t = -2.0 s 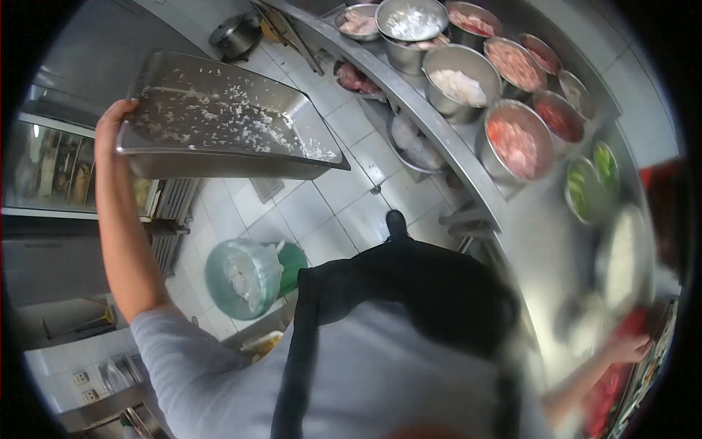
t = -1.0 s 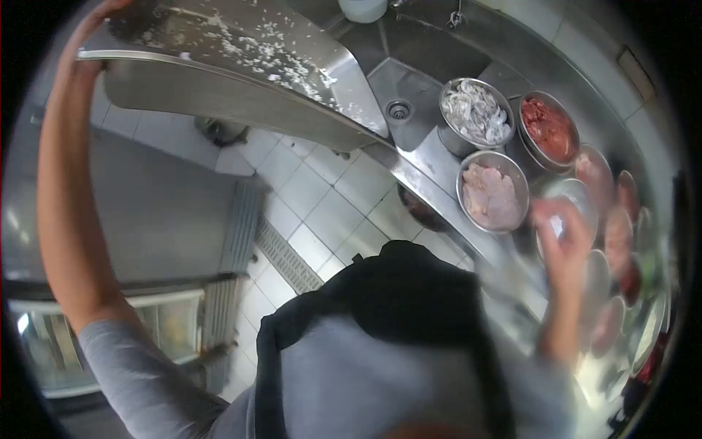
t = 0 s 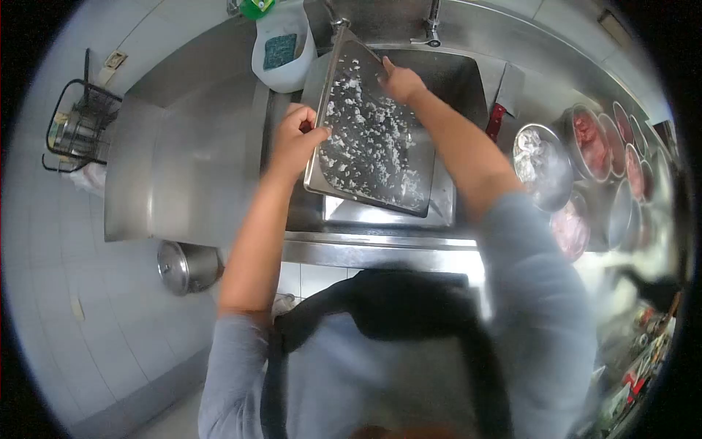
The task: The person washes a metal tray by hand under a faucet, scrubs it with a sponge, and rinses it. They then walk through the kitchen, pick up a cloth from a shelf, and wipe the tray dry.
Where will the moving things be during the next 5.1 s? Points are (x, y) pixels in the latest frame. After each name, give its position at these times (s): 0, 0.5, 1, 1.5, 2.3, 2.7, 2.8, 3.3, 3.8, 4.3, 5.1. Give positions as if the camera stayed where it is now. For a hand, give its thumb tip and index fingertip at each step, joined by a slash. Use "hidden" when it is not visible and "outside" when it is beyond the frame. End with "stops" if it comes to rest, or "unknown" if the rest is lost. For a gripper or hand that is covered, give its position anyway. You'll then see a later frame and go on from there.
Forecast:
rectangular metal tray: (371, 134) (387, 136) (455, 151) (455, 140) (455, 99) (410, 85) (406, 81) (410, 88) (439, 96) (420, 93) (353, 121)
left hand: (327, 132)/(313, 132) (349, 118)/(341, 107) (416, 106)/(411, 86) (415, 100)/(407, 83) (412, 87)/(400, 60) (364, 89)/(356, 64) (359, 90)/(352, 64) (361, 96)/(355, 65) (388, 108)/(378, 72) (374, 103)/(365, 73) (327, 125)/(327, 99)
right hand: (384, 74)/(389, 63) (391, 57)/(377, 53) (429, 79)/(413, 88) (405, 201)/(397, 173) (389, 120)/(389, 94) (355, 104)/(360, 84) (356, 85)/(359, 67) (379, 56)/(373, 63) (381, 125)/(380, 126) (393, 100)/(391, 89) (368, 132)/(370, 131)

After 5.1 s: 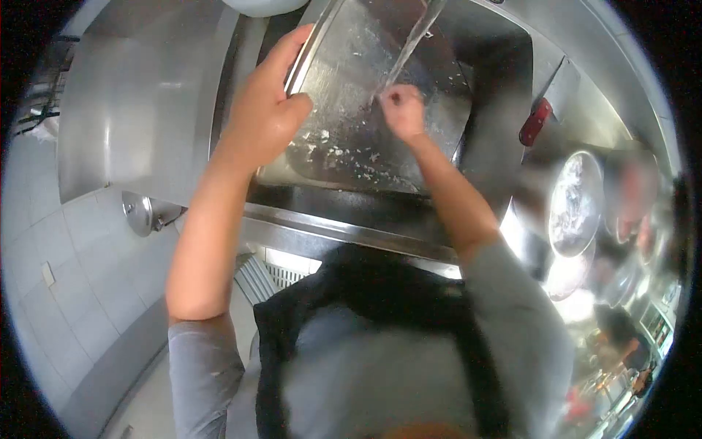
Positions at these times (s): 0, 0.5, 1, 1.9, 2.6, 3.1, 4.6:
rectangular metal tray: (367, 99) (358, 138) (550, 262) (611, 322) hidden (419, 99) (396, 194)
left hand: (301, 99)/(314, 34) (288, 111)/(287, 70) (514, 240)/(562, 210) (618, 326)/(652, 331) unknown
right hand: (384, 97)/(388, 95) (391, 192)/(388, 190) (436, 158)/(433, 161) (485, 121)/(471, 118) outside (491, 44)/(483, 37) (414, 117)/(406, 118)

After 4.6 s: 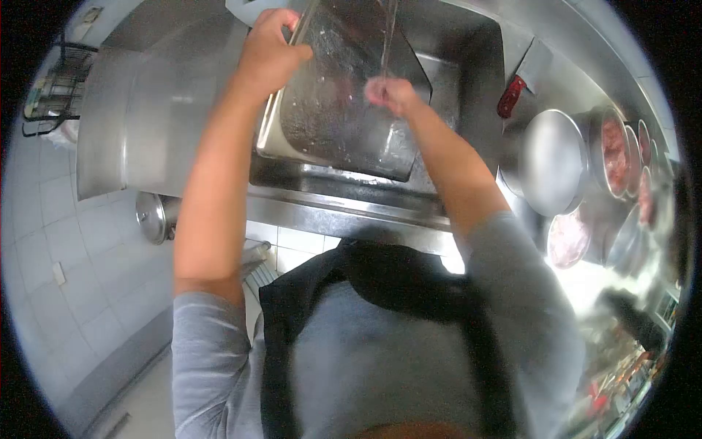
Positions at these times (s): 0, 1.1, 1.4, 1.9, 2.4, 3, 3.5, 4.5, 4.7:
rectangular metal tray: (342, 93) (204, 179) (234, 232) (209, 276) (252, 316) (353, 292) (198, 210) (165, 216) (203, 177)
left hand: (305, 46)/(295, 34) (116, 301)/(106, 293) (112, 294)/(113, 289) (77, 292)/(81, 276) (107, 230)/(112, 199) (265, 105)/(275, 105) (299, 128)/(312, 129) (96, 260)/(88, 249) (116, 267)/(108, 254)
right hand: (382, 87)/(376, 90) (431, 15)/(432, 10) (405, 26)/(409, 20) (482, 96)/(475, 86) unknown

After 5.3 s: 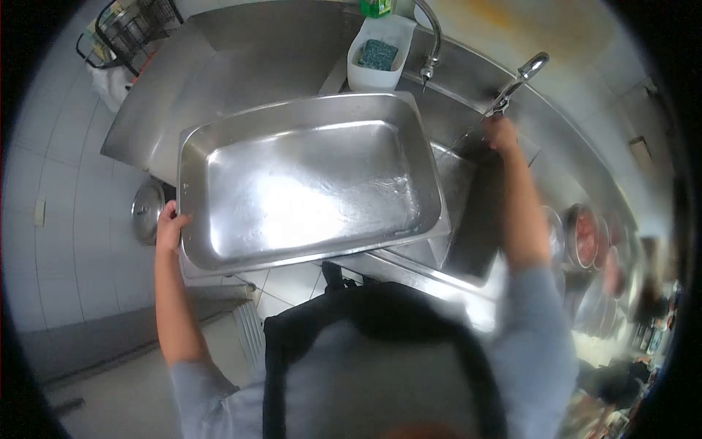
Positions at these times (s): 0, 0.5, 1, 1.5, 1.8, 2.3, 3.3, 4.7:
rectangular metal tray: (309, 184) (246, 132) (328, 149) (382, 173) (417, 184) (418, 186) (501, 209) (522, 193)
blue and green sponge: (377, 54) (333, 50) (371, 108) (350, 204) (393, 215) (387, 214) (479, 177) (502, 160)
chrome faucet handle: (497, 112) (457, 92) (457, 92) hidden hidden hidden hidden hidden
left hand: (188, 216)/(182, 209) (193, 154)/(192, 136) (296, 152)/(295, 138) (349, 167)/(350, 155) (386, 173)/(388, 164) (389, 175)/(391, 166) (497, 178)/(483, 165) (511, 187)/(510, 162)
right hand: (483, 118)/(490, 122) (330, 54)/(333, 42) (383, 101)/(380, 95) (357, 209)/(360, 200) (395, 219)/(392, 212) (392, 217)/(387, 213) (482, 178)/(472, 175) (510, 165)/(508, 163)

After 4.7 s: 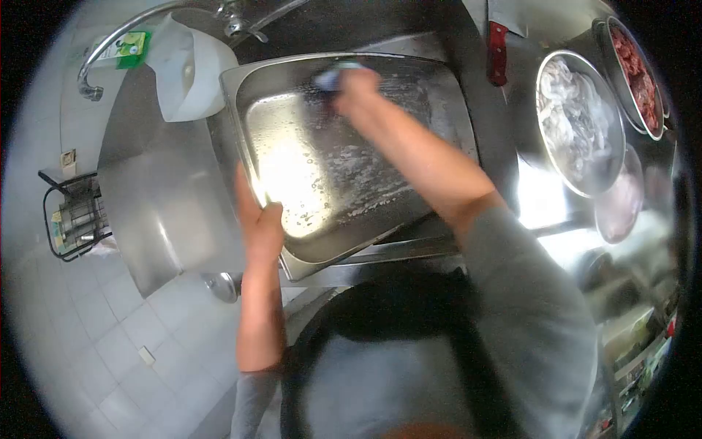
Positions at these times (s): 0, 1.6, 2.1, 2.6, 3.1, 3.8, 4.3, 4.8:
rectangular metal tray: (349, 156) (247, 181) (252, 199) (250, 211) (243, 215) (267, 202) (290, 226) (262, 209)
blue and green sponge: (336, 78) (370, 131) (376, 155) (360, 189) (364, 191) (237, 235) (225, 178) (283, 135)
left hand: (277, 208)/(247, 159) (213, 221)/(193, 187) (215, 236)/(192, 204) (210, 246)/(191, 212) (208, 242)/(192, 213) (211, 225)/(204, 207) (218, 251)/(223, 226) (227, 245)/(202, 215)
right hand: (355, 70)/(355, 68) (352, 140)/(356, 136) (359, 168)/(367, 151) (354, 208)/(353, 184) (359, 191)/(359, 183) (244, 232)/(228, 216) (228, 205)/(232, 185) (292, 146)/(286, 134)

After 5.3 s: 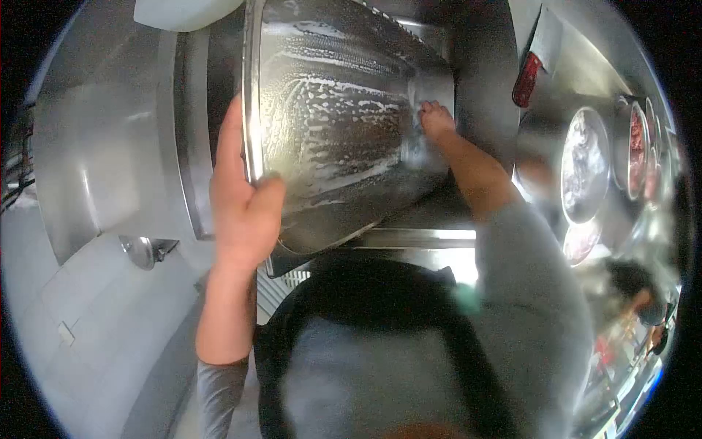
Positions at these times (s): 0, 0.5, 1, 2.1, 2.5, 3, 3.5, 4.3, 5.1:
rectangular metal tray: (346, 126) (334, 117) (278, 182) (260, 235) (279, 250) (270, 251) (315, 290) (380, 148) (352, 129)
blue and green sponge: (423, 116) (425, 79) (410, 110) (399, 193) (265, 271) (211, 253) (193, 89) (455, 53) (289, 72)
left hand: (266, 182)/(242, 106) (268, 161)/(251, 104) (233, 201)/(213, 152) (217, 232)/(197, 188) (228, 233)/(206, 197) (128, 259)/(174, 186) (162, 309)/(194, 206) (283, 215)/(235, 136) (260, 207)/(216, 141)
right hand: (426, 114)/(427, 108) (425, 82)/(425, 77) (408, 113)/(410, 106) (399, 202)/(402, 201) (269, 276)/(268, 256) (194, 257)/(211, 230) (182, 111)/(208, 91) (420, 67)/(431, 61) (284, 87)/(294, 67)

